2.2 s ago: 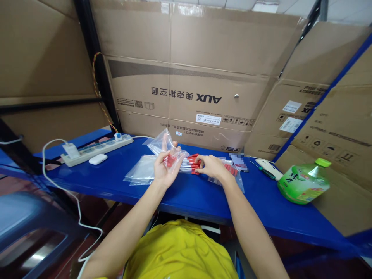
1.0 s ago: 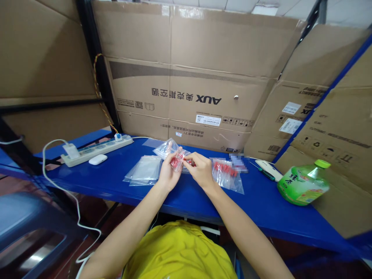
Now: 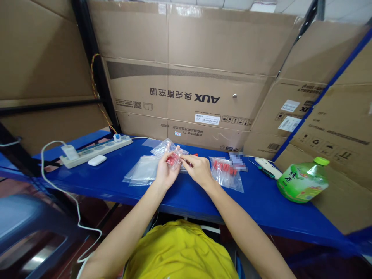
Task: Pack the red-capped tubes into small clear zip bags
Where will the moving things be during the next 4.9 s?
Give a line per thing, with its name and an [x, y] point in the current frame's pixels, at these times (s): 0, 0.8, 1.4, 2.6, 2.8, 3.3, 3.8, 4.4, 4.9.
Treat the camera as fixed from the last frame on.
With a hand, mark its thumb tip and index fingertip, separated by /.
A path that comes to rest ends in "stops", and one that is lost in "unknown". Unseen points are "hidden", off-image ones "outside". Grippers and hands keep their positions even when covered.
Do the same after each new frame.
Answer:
clear zip bag: [169, 153] [167, 155] [161, 154] [171, 154] [171, 155] [187, 151] [195, 163] [184, 169] [188, 168]
red-capped tube: hidden [190, 163] [190, 153] [180, 156] [177, 155] hidden hidden hidden hidden
left hand: [174, 153]/[173, 142] [169, 152]/[165, 143] [159, 151]/[155, 144] [176, 154]/[175, 143] [174, 154]/[173, 145] [174, 145]/[194, 155] [186, 151]/[182, 152] [184, 150]/[184, 155] [188, 153]/[187, 158]
right hand: [182, 160]/[178, 158] [197, 167]/[195, 165] [202, 153]/[198, 154] [185, 159]/[180, 155] [186, 159]/[181, 152] [200, 148]/[199, 148] [200, 145]/[206, 140] [186, 159]/[187, 159] [187, 158]/[189, 159]

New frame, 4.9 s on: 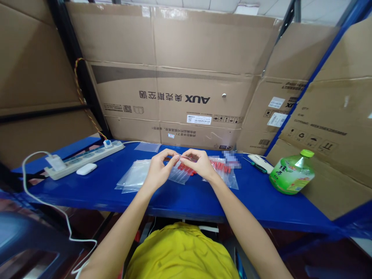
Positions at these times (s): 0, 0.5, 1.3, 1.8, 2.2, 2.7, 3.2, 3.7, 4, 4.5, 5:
clear zip bag: [181, 170] [181, 171] [179, 170] [179, 171] [179, 172] [177, 171] [177, 170] [177, 169] [179, 167] [180, 168] [215, 164]
left hand: [180, 156]/[179, 160] [180, 155]/[179, 158] [178, 155]/[178, 159] [179, 156]/[178, 158] [180, 158]/[179, 159] [181, 158]/[179, 159] [181, 157]/[179, 158] [180, 155]/[179, 156] [179, 155]/[178, 156] [182, 156]/[179, 157] [153, 147]/[151, 148]
right hand: [180, 160]/[182, 161] [181, 158]/[183, 161] [180, 160]/[181, 161] [181, 159]/[182, 162] [181, 159]/[182, 162] [180, 158]/[183, 162] [181, 157]/[185, 161] [183, 156]/[185, 158] [183, 155]/[184, 157] [183, 156]/[184, 157] [219, 148]/[220, 149]

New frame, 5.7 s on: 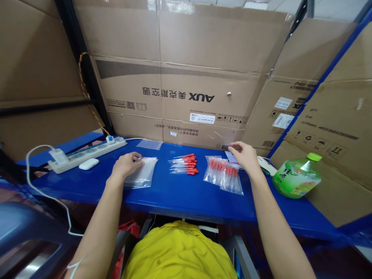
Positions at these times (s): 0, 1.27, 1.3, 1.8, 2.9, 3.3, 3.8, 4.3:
clear zip bag: [142, 170] [169, 154] [169, 154] [172, 158] [174, 145] [163, 155] [160, 157] [155, 158]
left hand: [143, 162]/[141, 158] [175, 152]/[173, 156] [174, 152]/[173, 156] [174, 154]/[174, 157] [165, 142]/[171, 155] [167, 148]/[168, 146] [157, 149]/[160, 149] [152, 150]/[152, 152]
right hand: [229, 148]/[230, 147] [174, 155]/[173, 158] [173, 155]/[173, 158] [176, 154]/[176, 158] [183, 153]/[180, 157] [175, 158]/[170, 158] [176, 161]/[179, 153] [196, 166]/[195, 165]

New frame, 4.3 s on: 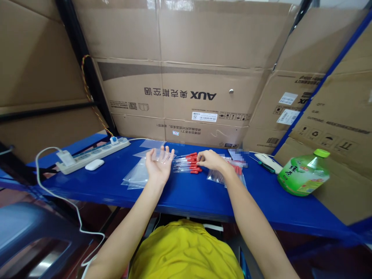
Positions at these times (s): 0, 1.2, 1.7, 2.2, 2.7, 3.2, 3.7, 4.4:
red-capped tube: [189, 164] [166, 158] [164, 158] [161, 158] [161, 158] [157, 161] hidden hidden
red-capped tube: hidden hidden hidden hidden [187, 162] [185, 151] [169, 158] [166, 157]
left hand: [155, 149]/[156, 152] [159, 150]/[159, 144] [166, 151]/[164, 142] [164, 152]/[161, 144] [163, 151]/[160, 145] [152, 151]/[151, 150] [163, 150]/[162, 144] [170, 155]/[169, 142]
right hand: [199, 164]/[198, 164] [172, 161]/[170, 160] [173, 159]/[171, 160] [182, 156]/[179, 153] [199, 172]/[198, 170] [197, 151]/[197, 149] [176, 159]/[177, 158] [176, 159]/[173, 160]

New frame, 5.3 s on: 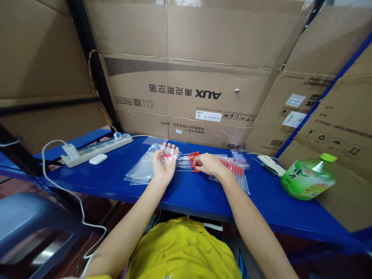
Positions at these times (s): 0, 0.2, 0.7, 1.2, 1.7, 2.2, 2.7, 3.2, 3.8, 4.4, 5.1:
red-capped tube: [188, 164] [188, 163] [187, 152] [173, 158] [175, 154] [171, 156] [170, 156] [168, 156] hidden hidden hidden
red-capped tube: hidden hidden hidden hidden hidden hidden hidden hidden [189, 156] [188, 149] [177, 154]
left hand: [166, 150]/[164, 143] [165, 149]/[163, 143] [157, 148]/[155, 146] [161, 149]/[160, 143] [159, 149]/[158, 147] [160, 149]/[161, 147] [172, 148]/[173, 146] [172, 150]/[173, 145] [165, 151]/[165, 145] [159, 150]/[158, 145] [162, 149]/[162, 139]
right hand: [196, 168]/[194, 167] [195, 168]/[195, 167] [196, 152]/[196, 151] [177, 161]/[175, 159] [186, 153]/[185, 154] [183, 157]/[181, 156] [177, 161]/[179, 161] [176, 161]/[172, 161] [198, 166]/[199, 162] [201, 149]/[200, 149] [188, 156]/[189, 158]

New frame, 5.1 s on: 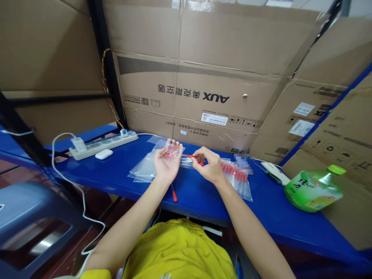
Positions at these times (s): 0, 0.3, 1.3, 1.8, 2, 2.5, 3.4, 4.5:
red-capped tube: [183, 155] [189, 152] [184, 159] [180, 154] [178, 154] [176, 154] hidden hidden
red-capped tube: [173, 191] [173, 191] [173, 191] [173, 191] [173, 191] [173, 191] [182, 176] [181, 156]
left hand: [168, 148]/[168, 139] [166, 147]/[163, 133] [167, 146]/[167, 132] [172, 147]/[173, 134] [176, 149]/[178, 135] [178, 152]/[180, 137] [165, 147]/[162, 142] [179, 153]/[178, 140]
right hand: [194, 158]/[194, 159] [199, 157]/[200, 158] [197, 158]/[196, 159] [188, 158]/[189, 158] [186, 157]/[188, 159] [186, 159]/[183, 158] [184, 184]/[183, 184] [190, 159]/[190, 157]

